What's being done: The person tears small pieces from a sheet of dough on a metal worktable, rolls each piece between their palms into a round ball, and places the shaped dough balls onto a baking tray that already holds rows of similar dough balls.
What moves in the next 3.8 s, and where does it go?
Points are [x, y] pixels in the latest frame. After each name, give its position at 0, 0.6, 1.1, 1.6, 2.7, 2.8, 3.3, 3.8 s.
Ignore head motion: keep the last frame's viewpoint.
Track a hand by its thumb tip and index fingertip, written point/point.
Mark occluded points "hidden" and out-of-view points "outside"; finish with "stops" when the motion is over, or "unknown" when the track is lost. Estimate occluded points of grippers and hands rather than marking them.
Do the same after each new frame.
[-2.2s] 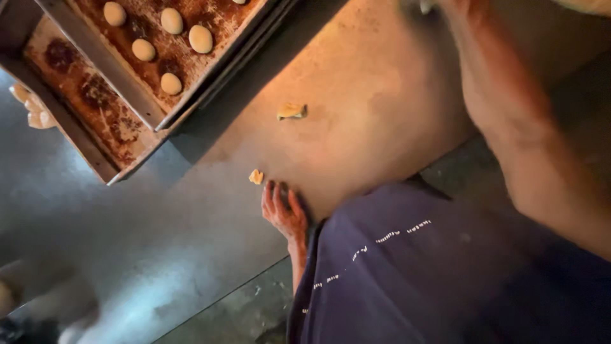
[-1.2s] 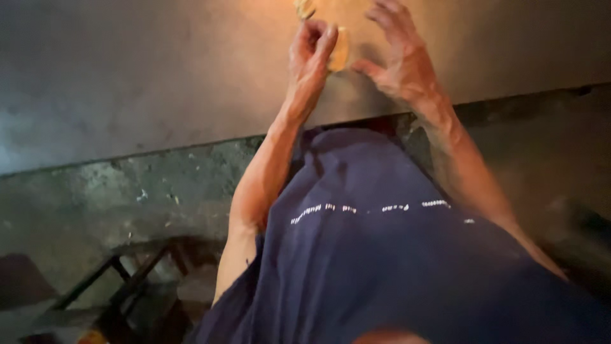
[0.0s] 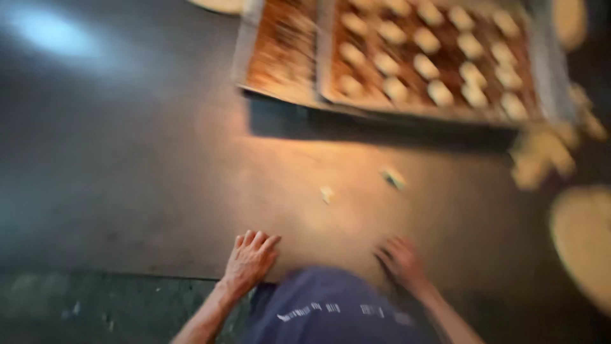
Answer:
dough ball: hidden hidden hidden hidden hidden [255, 244] [272, 220] hidden
dough ball: hidden hidden hidden hidden hidden [382, 249] [373, 230] hidden
left hand: [277, 245]/[281, 225] [276, 217]/[278, 204] [287, 202]/[289, 185] [291, 207]/[294, 188] [271, 208]/[251, 187] [253, 196]/[239, 176] [275, 213]/[269, 208] [272, 78]/[261, 53]
right hand: [371, 245]/[375, 239] [376, 186]/[382, 187] [365, 183]/[370, 182] [373, 202]/[378, 199] unknown

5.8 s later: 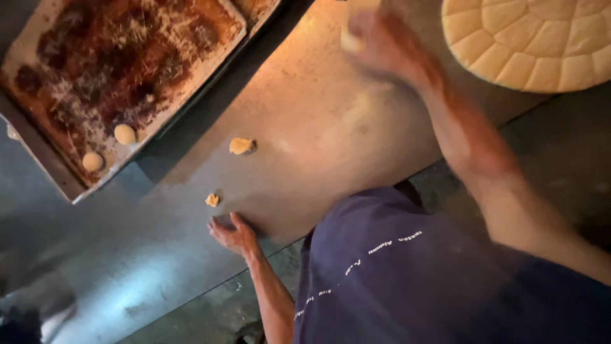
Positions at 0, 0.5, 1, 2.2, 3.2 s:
dough piece: [353, 36] [301, 163] hidden [290, 161] [290, 161]
left hand: [230, 209]/[205, 212] [288, 195]/[285, 189] [240, 203]/[241, 194] [244, 230]/[238, 228] [234, 226]/[228, 217]
right hand: [349, 75]/[356, 58] [294, 179]/[293, 162] [263, 223]/[247, 205] [287, 203]/[289, 198] [282, 186]/[280, 183]

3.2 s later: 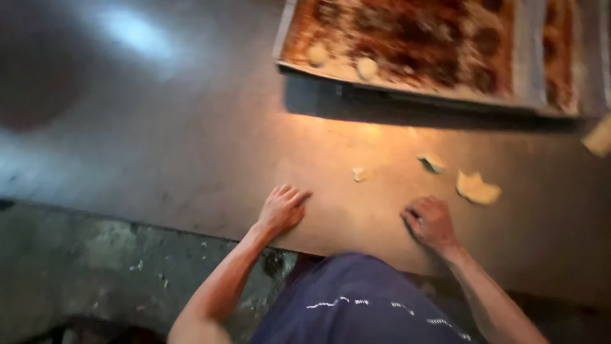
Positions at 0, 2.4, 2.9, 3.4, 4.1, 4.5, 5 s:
dough ball: hidden [262, 227] [333, 170] [371, 130] [426, 72] stops
dough piece: [476, 189] [476, 189] [476, 189] [476, 189] [393, 207] [385, 251] hidden
left hand: [306, 202]/[314, 190] [261, 197]/[265, 195] [333, 170]/[325, 163] [429, 87]/[441, 67] [393, 180]/[394, 180] [357, 175]/[354, 175] [341, 209]/[344, 194]

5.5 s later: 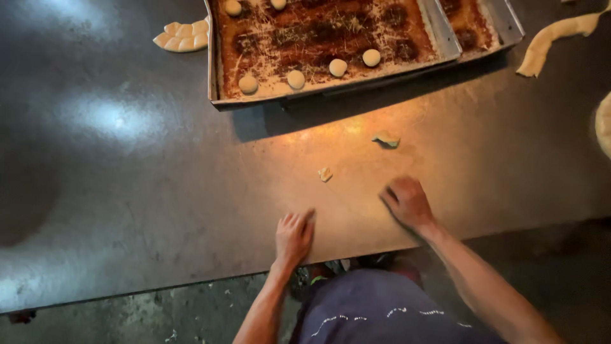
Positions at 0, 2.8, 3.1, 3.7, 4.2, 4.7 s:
long dough strip: [552, 33] hidden hidden hidden hidden [541, 79]
right hand: [390, 191]/[397, 189] [438, 94]/[440, 85] [434, 190]/[438, 188] [394, 227]/[399, 209] [483, 180]/[487, 162] [543, 76]/[544, 47]

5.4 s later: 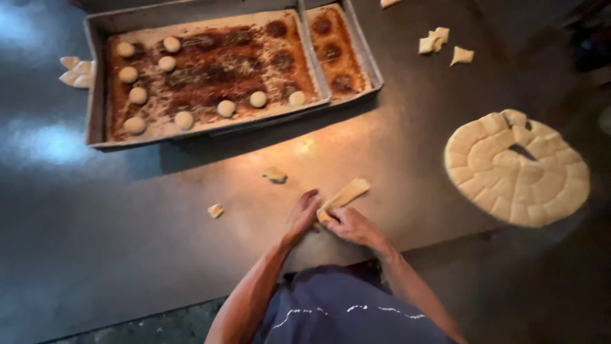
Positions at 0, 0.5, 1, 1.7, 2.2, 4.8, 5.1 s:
long dough strip: [344, 197] [307, 190] [299, 192] stops
dough ball: hidden [299, 230] [264, 245] hidden hidden [272, 243] hidden
left hand: [320, 198]/[317, 189] [296, 173]/[300, 169] [211, 191]/[212, 181] [217, 254]/[215, 239] [197, 246]/[196, 234] [201, 274]/[196, 266] unknown
right hand: [326, 222]/[327, 220] [308, 244]/[312, 218] [270, 245]/[268, 235] [293, 228]/[299, 226] [300, 219]/[306, 219] [320, 250]/[322, 240] unknown

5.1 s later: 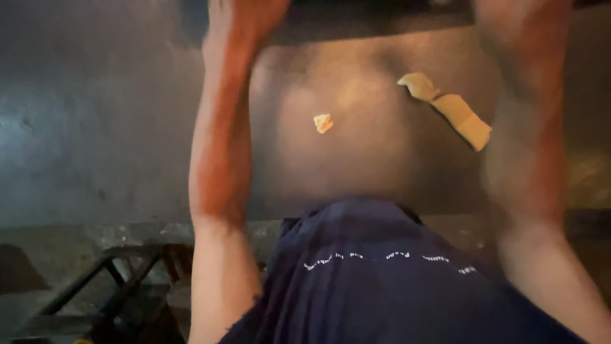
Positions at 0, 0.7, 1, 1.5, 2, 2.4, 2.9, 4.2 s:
long dough strip: [463, 119] [475, 120] [440, 144] hidden hidden hidden hidden hidden
small dough scrap: [324, 122] [324, 122] [324, 122] [324, 122] [341, 108] [373, 111] [368, 110] [368, 110]

